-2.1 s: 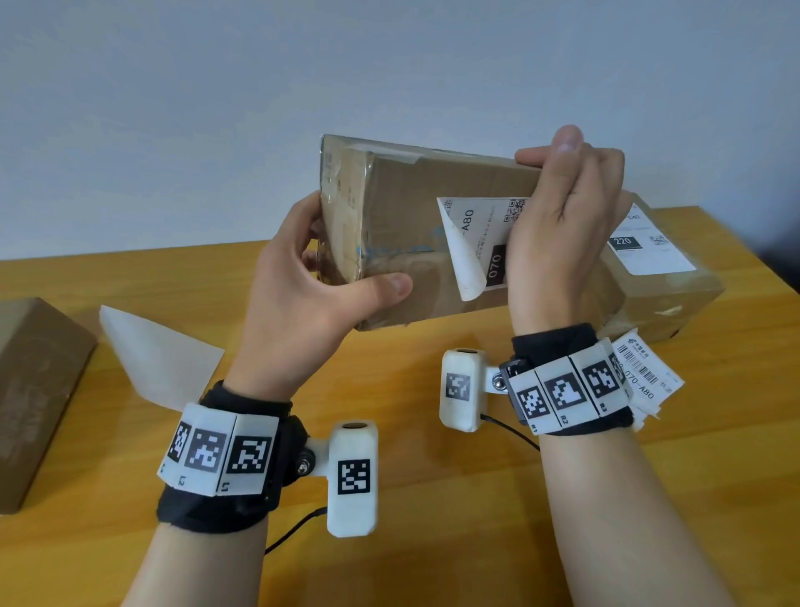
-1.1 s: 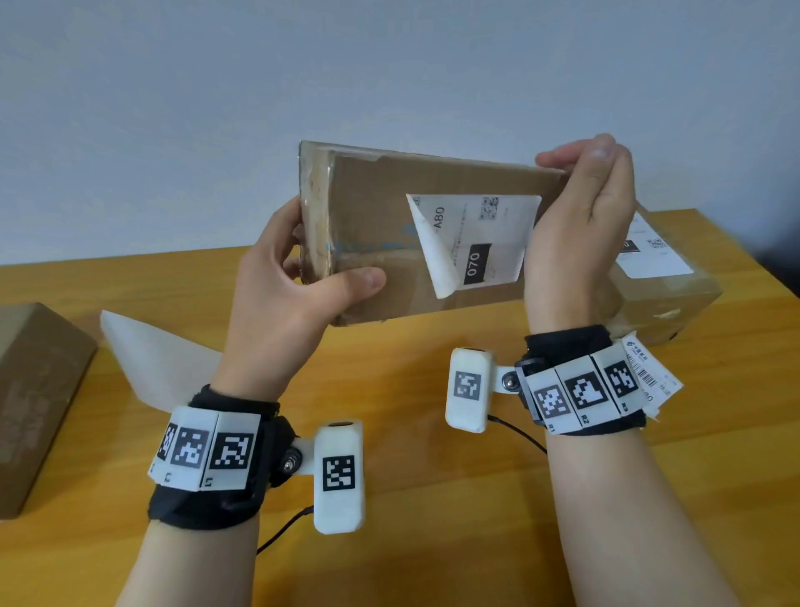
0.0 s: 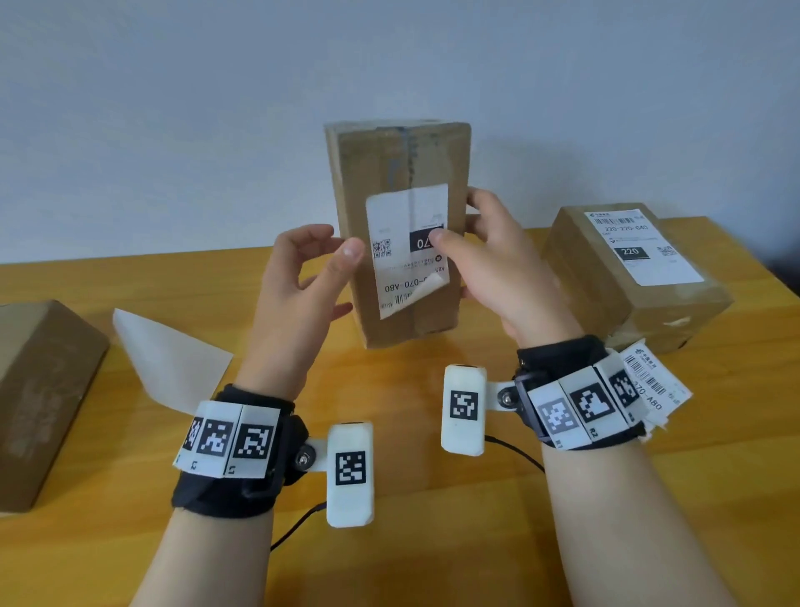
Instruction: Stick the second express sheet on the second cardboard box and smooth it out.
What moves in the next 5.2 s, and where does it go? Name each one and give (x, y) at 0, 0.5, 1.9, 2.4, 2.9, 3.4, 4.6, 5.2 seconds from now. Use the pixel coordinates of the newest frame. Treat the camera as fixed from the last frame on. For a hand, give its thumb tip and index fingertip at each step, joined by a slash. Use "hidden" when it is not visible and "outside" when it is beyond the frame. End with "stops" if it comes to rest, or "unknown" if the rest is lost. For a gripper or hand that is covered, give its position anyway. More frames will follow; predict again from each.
cardboard box with 070 label: (402, 232) (378, 222) (429, 206) (410, 200) (401, 199) (416, 201) (353, 216) (354, 229)
left hand: (358, 241)/(337, 232) (385, 263)/(312, 214) (441, 277)/(371, 224) (419, 273)/(368, 225) (411, 266)/(351, 218) (433, 273)/(366, 214) (371, 231)/(284, 203) (303, 188)/(306, 212)
right hand: (436, 225)/(444, 186) (439, 220)/(424, 183) (540, 155)/(529, 174) (563, 165)/(534, 185) (555, 166)/(523, 182) (500, 153)/(486, 184) (427, 179)/(425, 216) (399, 195)/(420, 220)

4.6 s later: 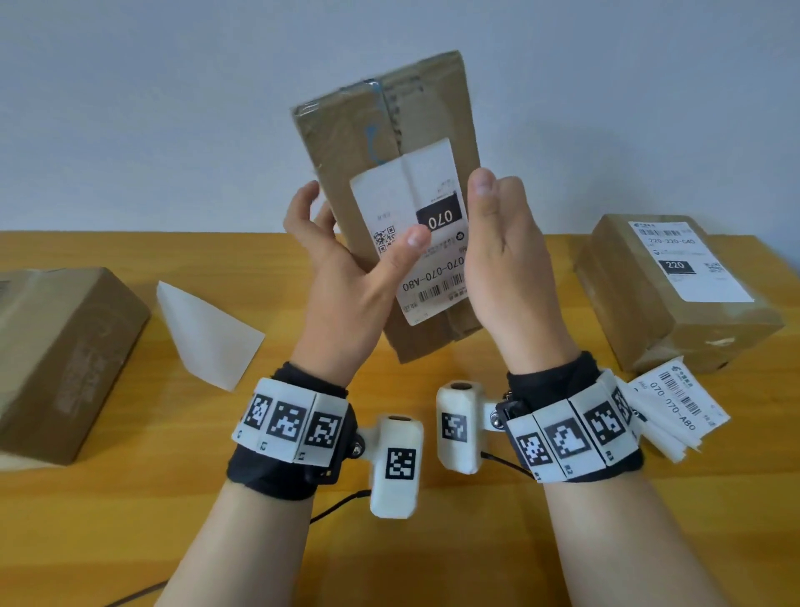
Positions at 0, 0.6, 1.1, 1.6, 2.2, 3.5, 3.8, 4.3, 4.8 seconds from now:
cardboard box with 070 label: (400, 207) (402, 220) (399, 177) (437, 130) (479, 158) (508, 247) (538, 232) (481, 181) (449, 155)
left hand: (419, 222)/(332, 190) (357, 175)/(355, 200) (227, 10)/(311, 117) outside/(294, 99) outside/(270, 129) outside/(358, 136) (500, 102)/(400, 113) (531, 232)/(356, 190) (472, 250)/(347, 198)
right hand: (480, 175)/(470, 212) (454, 188)/(468, 216) (409, 167)/(487, 135) (460, 86)/(594, 69) (591, 57)/(683, 33) (710, 149)/(682, 93) (763, 120)/(680, 5) unknown

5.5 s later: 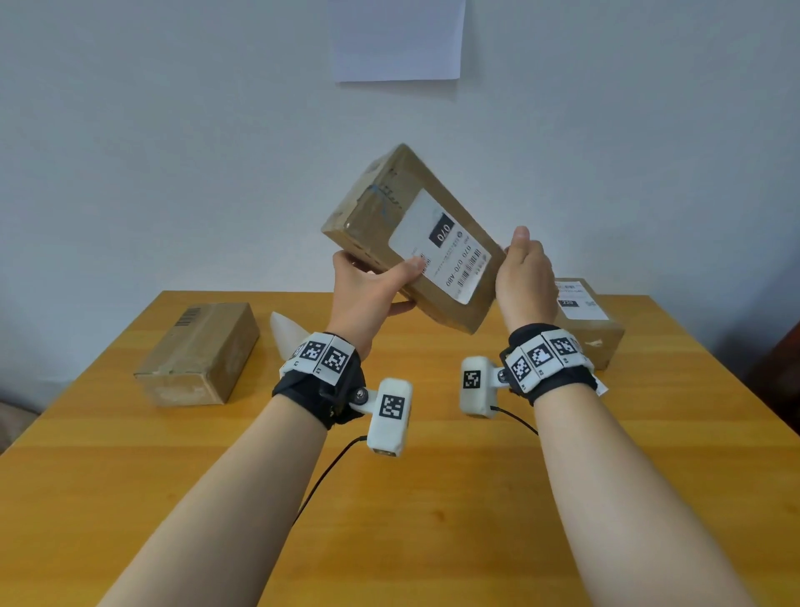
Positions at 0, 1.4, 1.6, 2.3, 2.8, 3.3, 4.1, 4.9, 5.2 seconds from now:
cardboard box with 070 label: (419, 238) (451, 263) (456, 269) (460, 267) (461, 263) (433, 247) (455, 270) (460, 256) (459, 256)
left hand: (419, 265)/(375, 252) (418, 273)/(377, 253) (429, 279)/(388, 259) (425, 280)/(388, 247) (424, 278)/(384, 241) (405, 263)/(357, 244) (427, 285)/(409, 259) (416, 291)/(401, 246) (408, 290)/(397, 246)
right hand: (525, 227)/(513, 249) (489, 218)/(536, 222) (475, 217)/(543, 216) (548, 200)/(539, 230) (571, 205)/(540, 237) (491, 210)/(504, 225) (446, 231)/(518, 205) (485, 199)/(521, 207) (502, 198)/(518, 207)

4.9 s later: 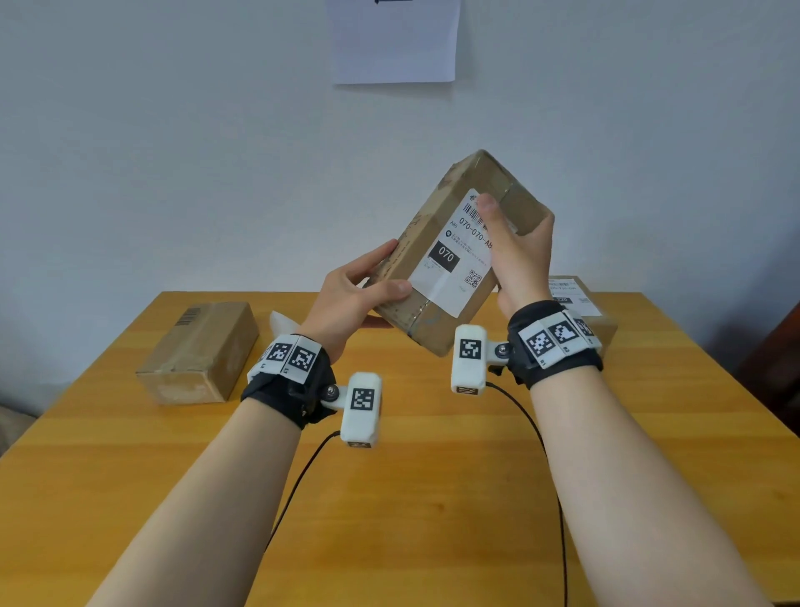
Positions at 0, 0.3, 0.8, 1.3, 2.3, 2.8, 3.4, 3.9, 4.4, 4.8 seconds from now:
cardboard box with 070 label: (456, 253) (456, 253) (432, 291) (418, 278) (417, 268) (423, 277) (409, 290) (403, 274) (385, 256) (390, 263)
left hand: (414, 287)/(399, 244) (406, 286)/(395, 244) (430, 267)/(387, 243) (424, 238)/(374, 229) (425, 236)/(381, 213) (435, 248)/(387, 214) (402, 249)/(358, 248) (405, 247)/(363, 249) (375, 233)/(336, 243) (388, 236)/(344, 235)
right hand: (480, 198)/(515, 206) (496, 197)/(512, 205) (464, 213)/(468, 224) (449, 212)/(456, 225) (459, 201)/(423, 277) (495, 187)/(445, 254) (495, 202)/(464, 247) (430, 236)/(418, 291) (417, 265)/(426, 329) (420, 207)/(426, 277)

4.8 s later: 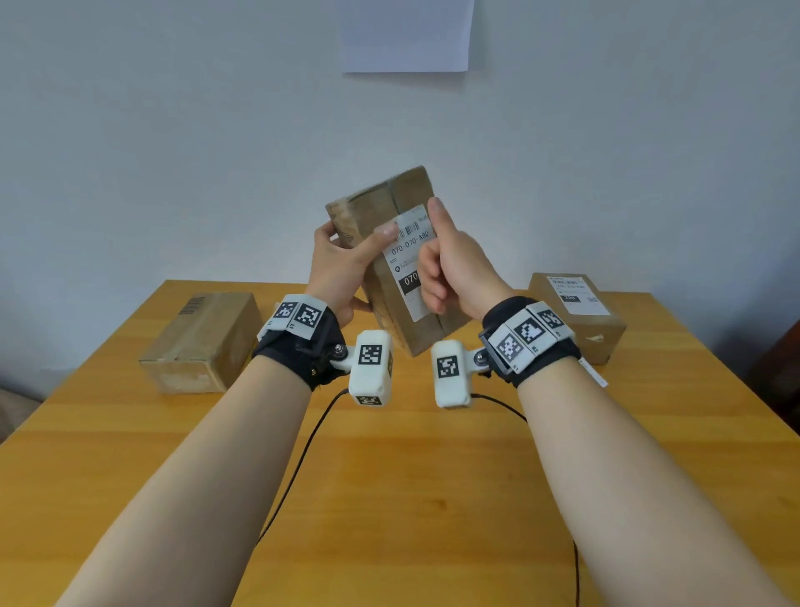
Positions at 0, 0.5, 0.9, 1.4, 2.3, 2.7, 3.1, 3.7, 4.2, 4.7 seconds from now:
cardboard box with 070 label: (398, 257) (391, 259) (372, 257) (414, 273) (426, 306) (422, 300) (426, 303) (428, 299) (445, 301) (471, 305)
left hand: (396, 229)/(351, 227) (384, 224)/(349, 220) (367, 211)/(344, 216) (410, 259)/(379, 235) (430, 294)/(421, 259) (410, 282)/(392, 258) (420, 270)/(380, 248) (413, 256)/(380, 255) (429, 256)/(390, 256) (457, 277)/(437, 280)
right hand: (430, 199)/(435, 271) (426, 231)/(440, 305) (438, 218)/(434, 302) (429, 208)/(410, 291) (501, 176)/(463, 239) (507, 196)/(475, 230) (460, 222)/(449, 244) (450, 219)/(448, 239) (478, 242)/(467, 267) (499, 269)/(502, 281)

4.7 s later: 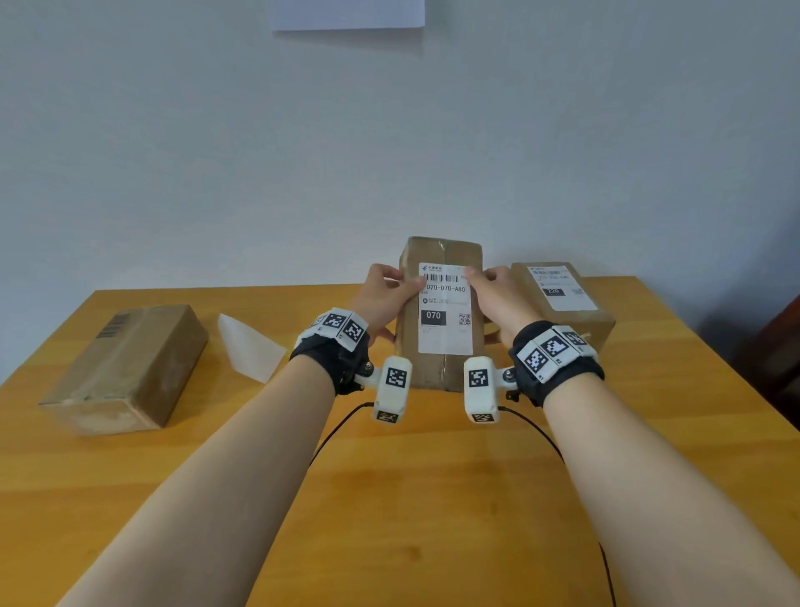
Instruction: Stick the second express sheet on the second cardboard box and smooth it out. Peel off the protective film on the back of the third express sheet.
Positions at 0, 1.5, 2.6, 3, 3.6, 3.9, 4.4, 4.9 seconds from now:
cardboard box with 070 label: (441, 313) (463, 280) (469, 300) stops
blank white backing film: (250, 348) (250, 348) (250, 348) (248, 350) (418, 340) (534, 350) (539, 382) (528, 383)
left hand: (424, 278)/(403, 280) (444, 277)/(431, 253) (358, 293)/(361, 281) (276, 347)/(269, 331) (408, 327)/(408, 329) (464, 317)/(472, 332) (470, 324)/(478, 340) (462, 329)/(471, 343)
right hand: (472, 266)/(477, 278) (487, 242)/(504, 243) (403, 274)/(401, 281) (371, 298)/(371, 306) (409, 297)/(407, 290) (566, 321)/(542, 306) (544, 354)/(546, 372) (513, 394)/(540, 391)

